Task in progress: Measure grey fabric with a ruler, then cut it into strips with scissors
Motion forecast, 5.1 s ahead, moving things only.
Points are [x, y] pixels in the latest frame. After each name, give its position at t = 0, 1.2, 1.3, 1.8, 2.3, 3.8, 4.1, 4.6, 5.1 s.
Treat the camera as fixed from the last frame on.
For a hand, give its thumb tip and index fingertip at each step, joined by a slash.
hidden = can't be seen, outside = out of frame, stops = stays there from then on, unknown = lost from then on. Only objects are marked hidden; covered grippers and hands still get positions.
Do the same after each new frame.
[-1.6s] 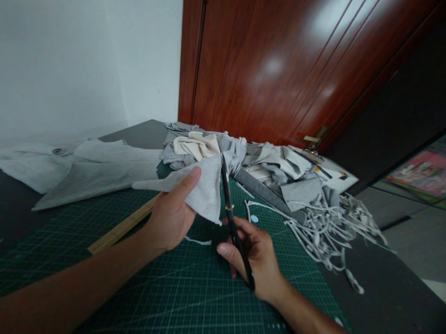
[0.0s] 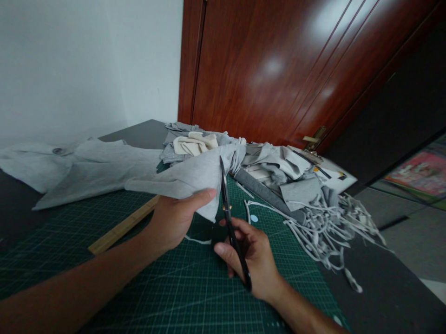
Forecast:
light grey fabric piece: hidden [182, 177] [182, 172] [181, 162] [181, 167] [183, 174] [183, 175] stops
right hand: [207, 255]/[214, 228] [203, 263]/[211, 235] [204, 261]/[211, 234] [204, 267]/[211, 232] [206, 268]/[211, 232] [221, 275]/[210, 235] [220, 278]/[210, 237] [224, 272]/[213, 236] [223, 267]/[213, 236]

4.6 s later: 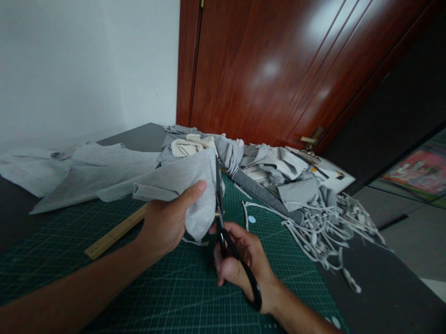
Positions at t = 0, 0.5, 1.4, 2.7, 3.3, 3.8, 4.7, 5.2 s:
light grey fabric piece: [183, 178] [183, 178] [183, 179] [183, 178] [181, 176] [178, 172] [184, 176] [166, 179]
left hand: [211, 182]/[189, 163] [211, 183]/[190, 164] [211, 182]/[189, 160] [212, 183]/[190, 160] [207, 179]/[187, 150] [201, 177]/[186, 144] [189, 158]/[182, 131] [111, 113]/[187, 140]
right hand: [220, 273]/[210, 238] [219, 269]/[210, 237] [208, 269]/[210, 237] [205, 269]/[211, 237] [203, 266]/[211, 237] [200, 271]/[208, 239] [203, 267]/[211, 236] [209, 262]/[213, 231]

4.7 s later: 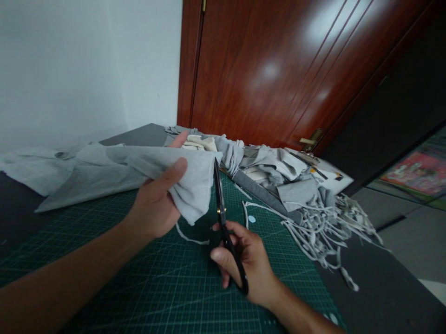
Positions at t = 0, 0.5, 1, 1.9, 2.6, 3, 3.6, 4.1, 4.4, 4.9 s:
black scissors: [224, 231] [227, 226] [226, 228] [230, 221] [231, 224] [235, 219] [231, 222] stops
light grey fabric piece: [185, 176] [168, 179] [182, 197] [188, 183] [179, 185] [187, 183] [187, 175] [184, 182] [189, 180] [191, 189]
left hand: [190, 158]/[183, 132] [118, 116]/[188, 141] [123, 149]/[191, 175] [216, 152]/[215, 162] [215, 161]/[215, 150] [215, 150]/[211, 156] [213, 147]/[212, 135] [214, 152]/[214, 134] [219, 159]/[216, 137] [215, 149]/[219, 139]
right hand: [203, 263]/[211, 235] [209, 258]/[213, 229] [210, 255]/[213, 231] [217, 251]/[217, 224] [215, 259]/[217, 228] [223, 248]/[223, 220] [224, 268]/[222, 218] [222, 269]/[221, 219] [223, 268]/[220, 221] [223, 265]/[221, 222]

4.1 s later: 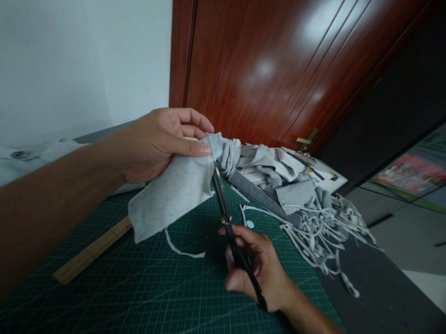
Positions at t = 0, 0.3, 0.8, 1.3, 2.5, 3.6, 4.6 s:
light grey fabric piece: [176, 190] [183, 188] [185, 199] [182, 201] [179, 200] [177, 217] [181, 208]
left hand: [213, 154]/[212, 133] [219, 162]/[214, 136] [215, 151]/[219, 139] [217, 152]/[213, 132] [221, 172]/[219, 140] [224, 178]/[222, 145] [226, 166]/[223, 144]
right hand: [224, 298]/[220, 231] [225, 298]/[219, 233] [225, 294]/[219, 233] [224, 301]/[218, 236] [219, 291]/[220, 233] [219, 285]/[220, 231] [213, 277]/[221, 236]

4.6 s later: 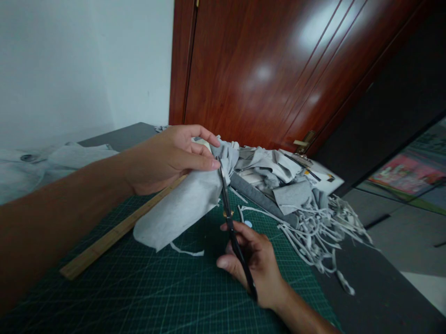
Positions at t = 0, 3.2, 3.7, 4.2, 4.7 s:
black scissors: [232, 233] [231, 231] [232, 226] [230, 224] [242, 224]
light grey fabric piece: [181, 206] hidden [179, 210] [127, 148] [111, 185]
right hand: [211, 270]/[219, 234] [209, 264]/[219, 231] [208, 261]/[217, 234] [218, 247]/[223, 224] [240, 256]/[243, 229]

